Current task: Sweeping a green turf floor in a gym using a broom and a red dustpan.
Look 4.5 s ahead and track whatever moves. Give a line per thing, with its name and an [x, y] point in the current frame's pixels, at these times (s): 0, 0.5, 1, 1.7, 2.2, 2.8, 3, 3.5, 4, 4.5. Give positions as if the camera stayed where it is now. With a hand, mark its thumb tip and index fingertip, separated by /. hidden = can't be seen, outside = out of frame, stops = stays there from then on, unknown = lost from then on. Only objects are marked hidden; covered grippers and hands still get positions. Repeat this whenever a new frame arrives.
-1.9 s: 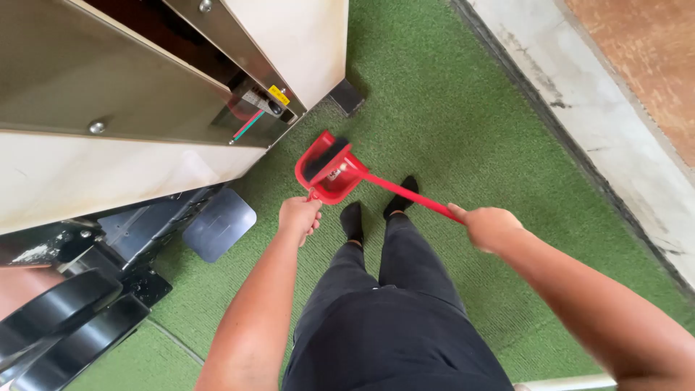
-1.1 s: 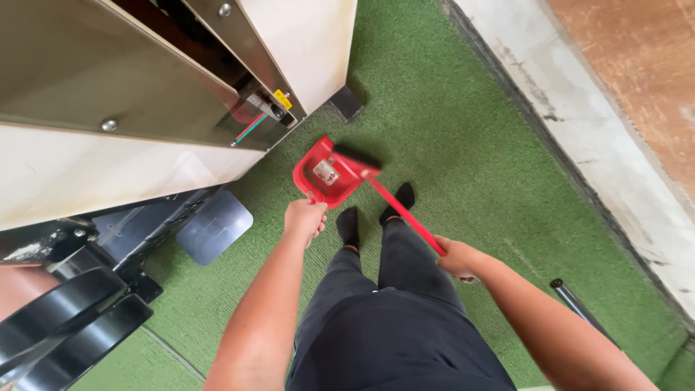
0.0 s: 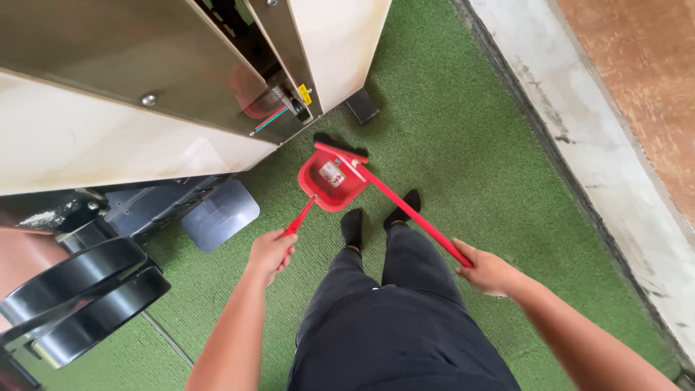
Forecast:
red long-handled dustpan: [331, 179] [303, 196] [304, 198] [359, 181] [490, 134] [522, 122] [522, 122] [528, 126] [549, 121] [590, 70]
red broom with black bristles: [400, 202] [363, 185] [383, 176] [469, 227] [615, 260] [496, 200] [576, 209] [547, 206] [610, 212] [657, 254]
left hand: [296, 238]/[296, 236] [278, 239]/[277, 238] [277, 245]/[273, 243] [312, 231]/[309, 225] [453, 160]/[448, 161] [504, 145]/[498, 149] [499, 142]/[495, 146] [505, 146]/[500, 149] [512, 123]/[505, 125] [553, 79]/[546, 79]
right hand: [453, 268]/[454, 234] [394, 238]/[393, 213] [417, 232]/[416, 206] [522, 319]/[515, 299] [619, 313]/[635, 308] [511, 247]/[507, 232] [598, 276]/[591, 266] [539, 251]/[538, 242] [625, 288]/[618, 274] [639, 275]/[632, 279]

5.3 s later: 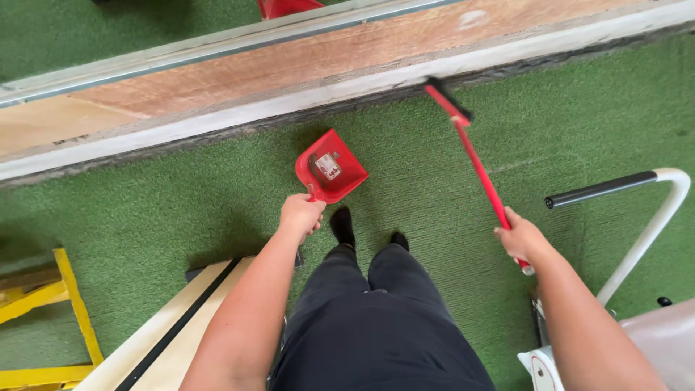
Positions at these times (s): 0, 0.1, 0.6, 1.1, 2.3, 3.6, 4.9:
red long-handled dustpan: [330, 168] [331, 167] [366, 164] [492, 171] [520, 176] [446, 138] [446, 130]
red broom with black bristles: [481, 172] [483, 168] [428, 240] [562, 339] [545, 256] [433, 219] [443, 247]
left hand: [323, 203]/[323, 206] [323, 205]/[323, 207] [342, 210]/[340, 207] [451, 194]/[445, 191] [494, 202]/[490, 200] [408, 148]/[401, 146] [415, 153]/[408, 152]
right hand: [494, 231]/[503, 208] [483, 218]/[490, 206] [462, 318]/[461, 290] [553, 369]/[548, 372] [526, 298]/[526, 288] [422, 277]/[427, 263] [422, 299]/[439, 288]

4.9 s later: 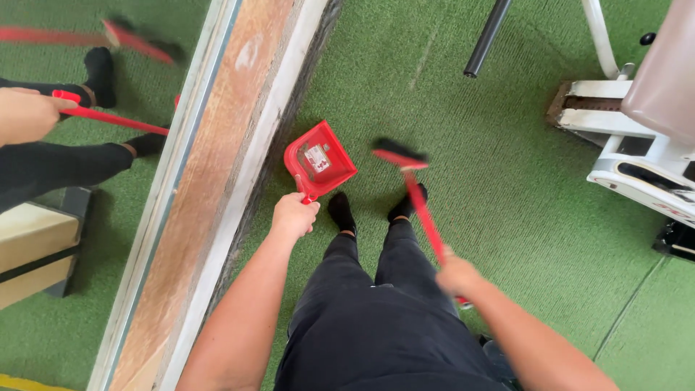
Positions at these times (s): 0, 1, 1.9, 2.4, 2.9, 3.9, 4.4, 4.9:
red long-handled dustpan: [318, 161] [307, 165] [320, 74] [324, 70] [326, 64] outside outside outside
red broom with black bristles: [422, 212] [384, 205] outside [410, 60] [428, 44] outside outside outside
left hand: [317, 203]/[313, 206] [290, 206]/[288, 206] [326, 114]/[326, 117] [328, 105]/[329, 110] [334, 99]/[331, 109] outside outside outside
right hand: [446, 269]/[451, 243] [432, 265]/[428, 234] outside [477, 89]/[459, 69] [457, 89]/[446, 76] outside outside outside

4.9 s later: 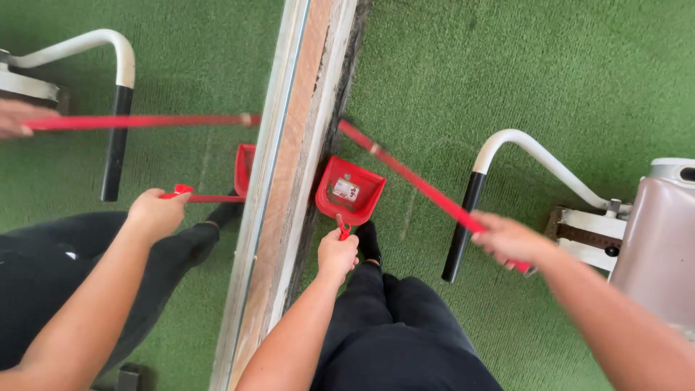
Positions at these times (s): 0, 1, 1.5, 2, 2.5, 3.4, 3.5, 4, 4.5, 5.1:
red long-handled dustpan: [347, 191] [359, 181] [389, 79] [396, 53] [394, 51] [393, 50] [394, 51] [402, 51] outside outside
red broom with black bristles: [426, 189] [439, 174] outside [444, 56] outside outside outside [483, 57] outside outside
left hand: [354, 238]/[355, 236] [350, 215]/[349, 213] [381, 118]/[379, 117] [395, 96]/[390, 94] [393, 91]/[387, 88] [398, 86]/[398, 91] [397, 87]/[396, 91] [382, 89]/[371, 86] outside outside
right hand: [475, 239]/[471, 211] [476, 247]/[476, 215] [591, 50]/[597, 37] [466, 117]/[470, 89] [550, 17]/outside [528, 10]/outside [506, 24]/[509, 10] [542, 105]/[524, 92] outside outside

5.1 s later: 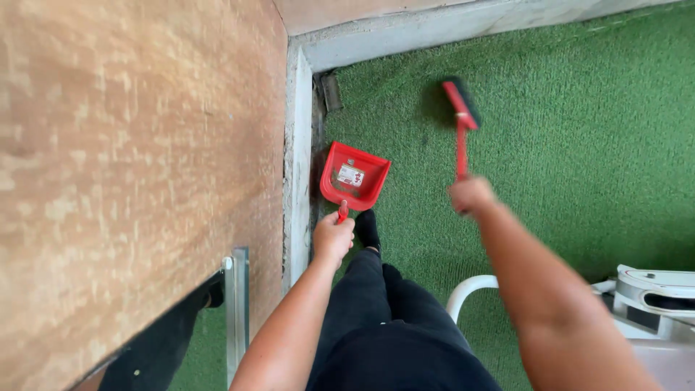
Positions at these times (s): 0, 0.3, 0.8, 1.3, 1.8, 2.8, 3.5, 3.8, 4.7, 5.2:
red long-handled dustpan: [352, 177] [348, 175] [342, 171] [339, 173] [405, 152] [478, 121] [478, 125] [477, 122] [495, 111] [523, 60]
red broom with black bristles: [462, 144] [394, 210] [484, 111] [423, 202] [594, 219] [544, 198] [500, 187] [589, 173] [564, 171] outside
left hand: [351, 221]/[352, 215] [352, 216]/[354, 211] [347, 219]/[349, 213] [343, 218]/[344, 210] [376, 196]/[377, 181] [464, 153]/[455, 146] [456, 154]/[449, 151] [459, 150]/[451, 143] [443, 121]/[435, 119] [505, 75]/[492, 80]
right hand: [452, 191]/[456, 188] [436, 267]/[429, 235] [483, 160]/[489, 146] [472, 249]/[468, 220] [614, 278]/[617, 262] [579, 260]/[577, 241] [514, 254]/[516, 231] [613, 241]/[611, 227] [585, 245]/[585, 228] outside

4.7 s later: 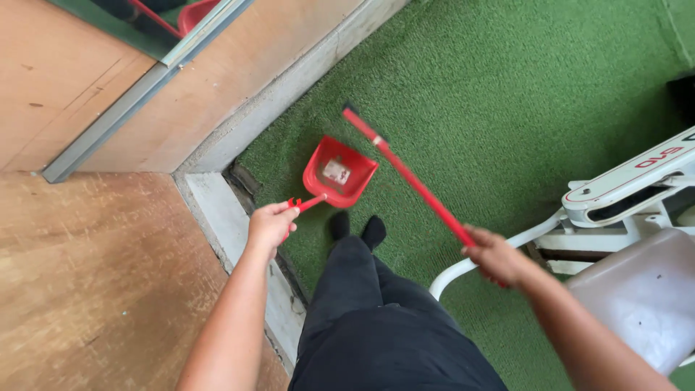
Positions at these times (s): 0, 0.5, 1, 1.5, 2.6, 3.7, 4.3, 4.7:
red long-handled dustpan: [338, 173] [337, 119] [339, 102] [341, 103] [430, 84] [540, 97] [536, 99] [558, 62]
red broom with black bristles: [420, 189] [495, 42] [379, 124] [446, 37] [529, 128] [591, 178] [538, 134] [640, 125]
left hand: [297, 210]/[294, 207] [327, 141]/[323, 147] [331, 126]/[330, 134] [335, 124]/[331, 136] [377, 103]/[379, 98] [510, 105]/[506, 102] [507, 96]/[502, 94] [504, 13]/[498, 15]
right hand: [462, 250]/[465, 226] [504, 75]/[506, 83] [387, 186]/[395, 161] [467, 81]/[466, 79] [536, 200]/[546, 181] [577, 228]/[585, 223] [525, 183]/[521, 177] [634, 175]/[629, 175]

